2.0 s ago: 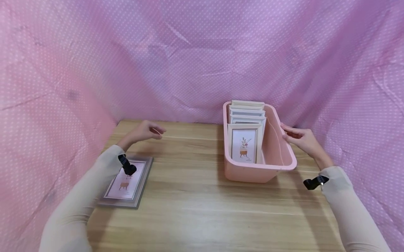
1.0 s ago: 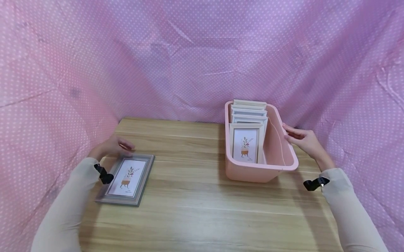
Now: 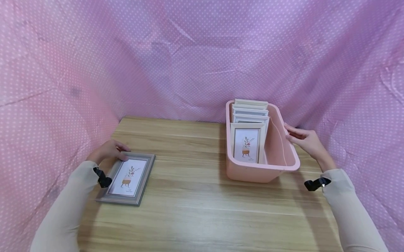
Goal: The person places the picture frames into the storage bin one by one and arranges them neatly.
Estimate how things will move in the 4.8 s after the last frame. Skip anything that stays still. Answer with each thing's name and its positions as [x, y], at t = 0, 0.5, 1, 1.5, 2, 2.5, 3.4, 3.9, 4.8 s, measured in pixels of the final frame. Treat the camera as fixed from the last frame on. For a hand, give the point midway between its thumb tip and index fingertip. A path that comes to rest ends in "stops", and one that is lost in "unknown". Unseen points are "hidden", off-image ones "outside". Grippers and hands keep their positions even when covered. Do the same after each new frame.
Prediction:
silver-gray picture frame: [128, 178] [128, 178] [131, 175] [132, 172] [134, 173] [140, 171] [155, 161] [163, 157] [175, 149]
left hand: [125, 157] [125, 157] [125, 155] [127, 152] [130, 149] [139, 144] [157, 132] [162, 129] [170, 123]

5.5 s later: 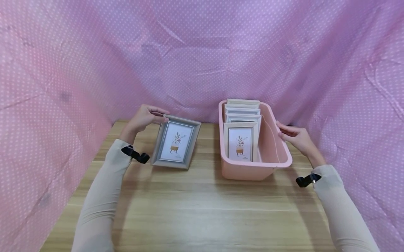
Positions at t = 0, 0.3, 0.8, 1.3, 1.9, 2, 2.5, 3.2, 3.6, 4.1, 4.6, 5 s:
silver-gray picture frame: [176, 143] [177, 140] [180, 135] [186, 126] [194, 115] [195, 112] [198, 104] [220, 101] [240, 105] [252, 110] [253, 116] [252, 117]
left hand: [166, 117] [166, 115] [166, 110] [169, 101] [175, 87] [176, 84] [180, 75] [205, 68] [227, 72] [240, 78] [243, 86] [240, 89]

